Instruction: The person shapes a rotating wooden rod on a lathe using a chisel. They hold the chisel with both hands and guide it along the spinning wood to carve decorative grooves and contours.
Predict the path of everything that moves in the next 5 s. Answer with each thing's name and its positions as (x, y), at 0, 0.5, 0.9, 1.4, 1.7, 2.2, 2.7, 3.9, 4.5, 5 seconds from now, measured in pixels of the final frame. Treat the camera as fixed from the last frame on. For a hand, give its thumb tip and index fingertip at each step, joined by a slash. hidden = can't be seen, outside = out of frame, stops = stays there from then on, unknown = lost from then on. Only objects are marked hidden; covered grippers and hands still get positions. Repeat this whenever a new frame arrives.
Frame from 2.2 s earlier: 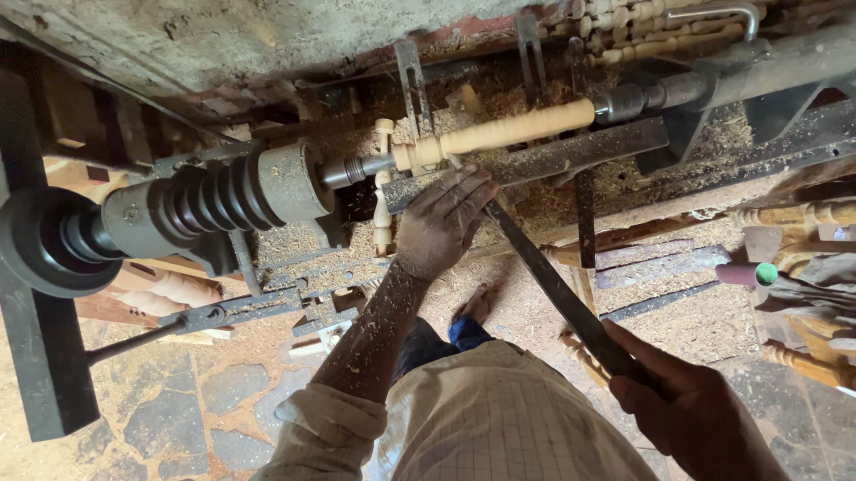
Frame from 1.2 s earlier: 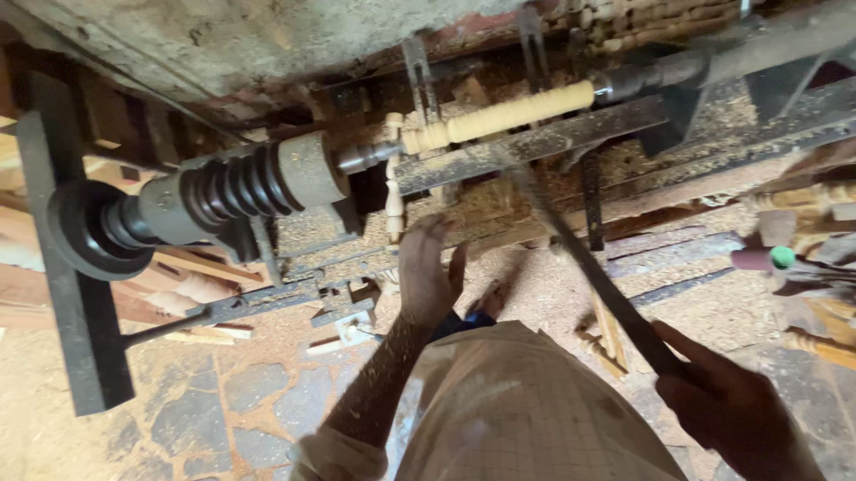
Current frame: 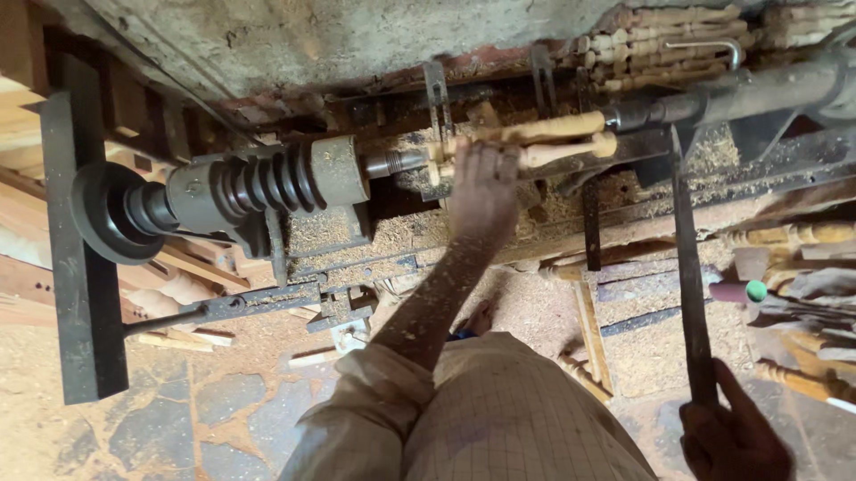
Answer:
long dark metal chisel: (690, 274) (659, 300) (614, 319) (568, 298) (565, 290) (575, 296) (598, 272) (560, 280) (567, 292) (538, 289)
small pale finished wooden spindle: (524, 156) (531, 155) (526, 150) (522, 150) (521, 147) (481, 229) (429, 223) (400, 182) stops
left hand: (527, 185)/(511, 136) (515, 177)/(524, 143) (515, 172)/(518, 141) (501, 180)/(510, 139) (501, 178)/(508, 140) (456, 264)/(461, 240) (436, 263)/(428, 235) (471, 248)/(481, 225) (533, 214)/(541, 191) (520, 205)/(541, 190)
right hand: (694, 420)/(709, 376) (675, 446)/(689, 400) (646, 443)/(663, 398) (599, 405)/(616, 363) (588, 386)/(608, 344) (603, 386)/(614, 343) (633, 378)/(644, 334) (583, 377)/(597, 333) (593, 392)/(604, 351) (543, 402)/(569, 366)

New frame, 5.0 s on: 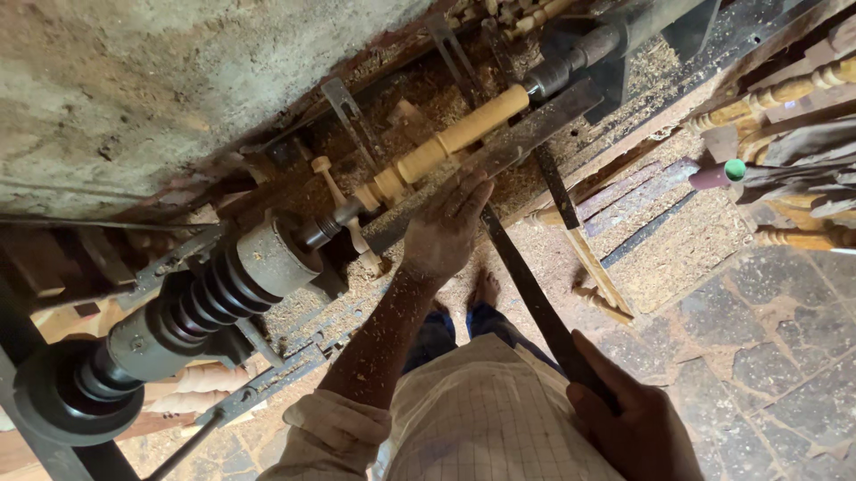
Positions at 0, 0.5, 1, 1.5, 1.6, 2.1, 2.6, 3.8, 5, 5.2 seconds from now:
long dark metal chisel: (524, 281) (540, 278) (548, 272) (571, 265) (574, 257) (586, 237) (538, 276) (531, 291) (527, 281) (534, 284)
left hand: (475, 202)/(491, 180) (482, 203)/(495, 183) (488, 206)/(493, 179) (502, 199)/(506, 175) (503, 197)/(504, 174) (500, 189)/(495, 166) (485, 206)/(492, 178) (475, 212)/(487, 189) (470, 200)/(486, 184) (476, 201)/(486, 183)
right hand: (568, 389)/(581, 340) (591, 383)/(597, 327) (605, 373)/(611, 324) (640, 358)/(641, 310) (647, 347)/(642, 295) (684, 314)/(664, 267) (587, 375)/(592, 315) (567, 392)/(578, 330) (583, 400)/(592, 346) (586, 390)/(595, 329)

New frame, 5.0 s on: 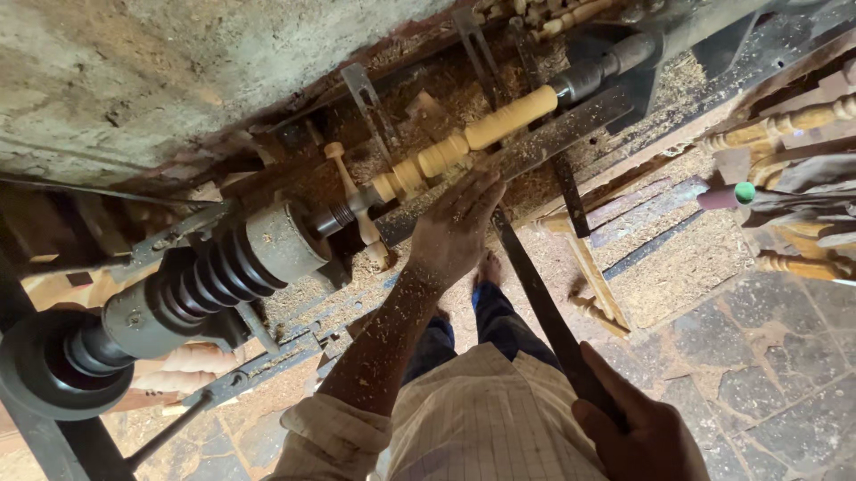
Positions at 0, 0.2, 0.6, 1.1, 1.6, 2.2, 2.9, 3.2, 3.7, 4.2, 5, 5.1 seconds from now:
long dark metal chisel: (535, 287) (543, 290) (581, 269) (595, 248) (537, 293) (556, 291) (540, 297) (544, 298) (563, 285) (615, 237) (566, 272) (575, 265)
left hand: (485, 200)/(503, 185) (491, 202)/(503, 184) (500, 199)/(505, 177) (499, 202)/(492, 182) (489, 213)/(496, 184) (496, 200)/(502, 187) (488, 205)/(498, 184) (488, 212)/(499, 184) (494, 210)/(497, 186) (502, 195)/(497, 179) stops
right hand: (582, 412)/(594, 357) (587, 402)/(600, 341) (678, 378)/(664, 325) (701, 320)/(679, 279) (579, 412)/(593, 348) (605, 398)/(613, 345) (572, 407)/(593, 353) (586, 410)/(601, 355) (634, 398)/(632, 339) (728, 293)/(692, 251) (631, 387)/(637, 324) (649, 377)/(652, 312)

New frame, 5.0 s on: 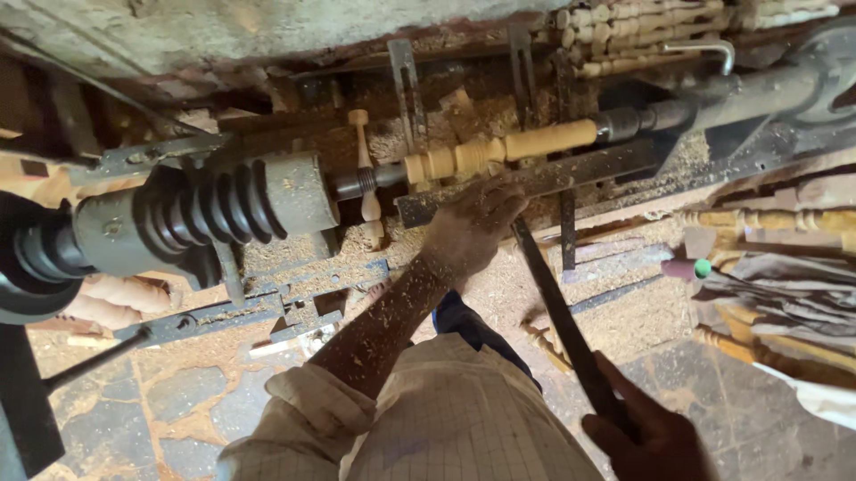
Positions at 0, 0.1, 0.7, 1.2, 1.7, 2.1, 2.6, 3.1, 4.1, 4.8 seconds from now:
long dark metal chisel: (552, 297) (563, 293) (598, 255) (565, 268) (593, 257) (572, 289) (531, 311) (550, 318) (537, 320) (600, 300)
left hand: (510, 208)/(525, 199) (513, 207)/(526, 199) (488, 203)/(507, 183) (492, 228)/(505, 194) (487, 202)/(498, 184) (500, 209)/(512, 195) (499, 217)/(515, 204) (492, 208)/(508, 200) (492, 206)/(521, 195) (528, 204)/(545, 192)
right hand: (584, 417)/(601, 361) (603, 411)/(618, 353) (677, 327)/(658, 282) (644, 361)/(633, 307) (676, 326)/(662, 288) (625, 393)/(622, 339) (540, 420)/(565, 368) (582, 414)/(584, 363) (547, 432)/(564, 379) (641, 396)/(650, 354)

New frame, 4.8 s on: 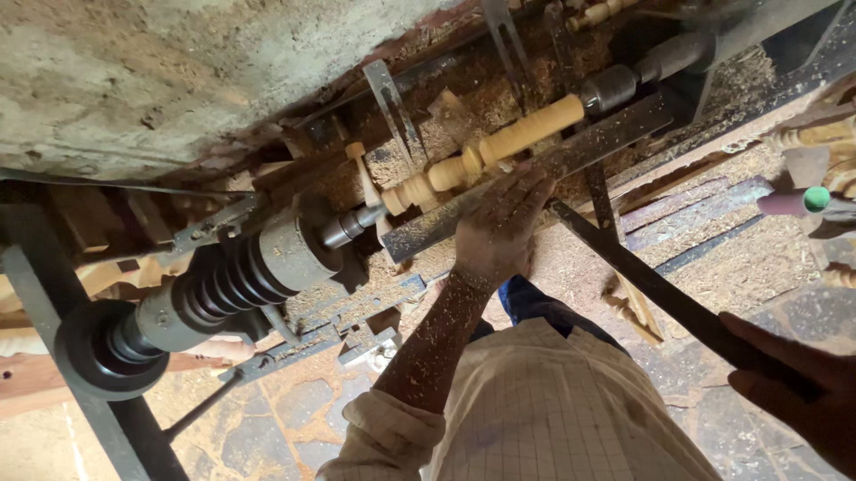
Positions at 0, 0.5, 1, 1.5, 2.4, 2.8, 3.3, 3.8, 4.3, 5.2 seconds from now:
long dark metal chisel: (649, 281) (664, 253) (647, 260) (609, 284) (658, 280) (613, 278) (654, 272) (731, 211) (694, 253) (663, 282)
left hand: (534, 198)/(548, 183) (531, 199)/(544, 179) (526, 192)/(536, 175) (528, 202)/(530, 183) (584, 171)/(605, 155) (592, 178)/(610, 150) (597, 177)/(620, 159) (590, 171)/(605, 150) (580, 176)/(592, 156) (570, 184)/(581, 173)
right hand: (730, 378)/(737, 326) (766, 336)/(758, 285) (734, 348)/(730, 296) (690, 386)/(692, 328) (706, 381)/(729, 337) (620, 381)/(654, 347) (684, 386)/(716, 338) (821, 326)/(801, 271) (792, 377)/(791, 324) (732, 393)/(746, 325)

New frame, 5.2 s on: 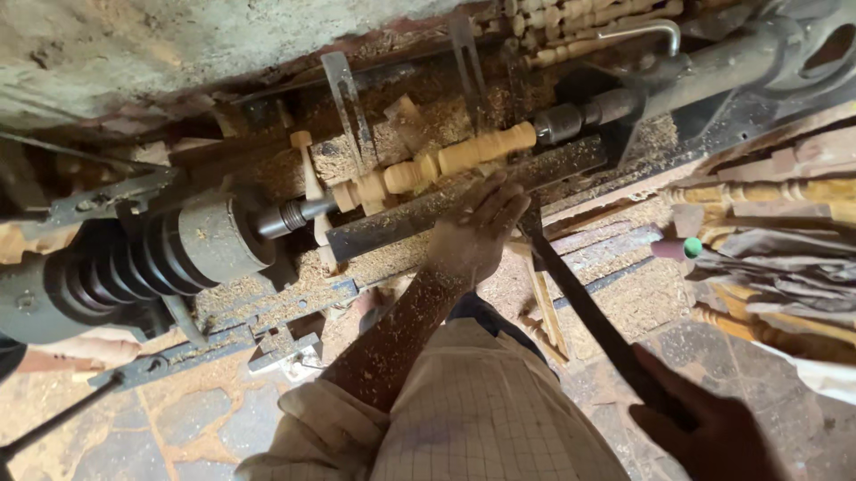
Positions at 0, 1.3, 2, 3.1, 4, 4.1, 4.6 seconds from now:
long dark metal chisel: (583, 305) (523, 325) (624, 267) (555, 314) (648, 215) (634, 220) (539, 303)
left hand: (512, 205)/(523, 197) (506, 217)/(521, 195) (514, 202)/(522, 185) (539, 206)/(546, 189) (524, 198)/(530, 167) (525, 198)/(521, 171) (511, 221)/(524, 192)
right hand: (629, 408)/(643, 348) (525, 442)/(562, 397) (691, 344)/(686, 289) (555, 412)/(591, 364) (690, 273)/(667, 232) (682, 269)/(658, 229) (545, 399)/(572, 356)

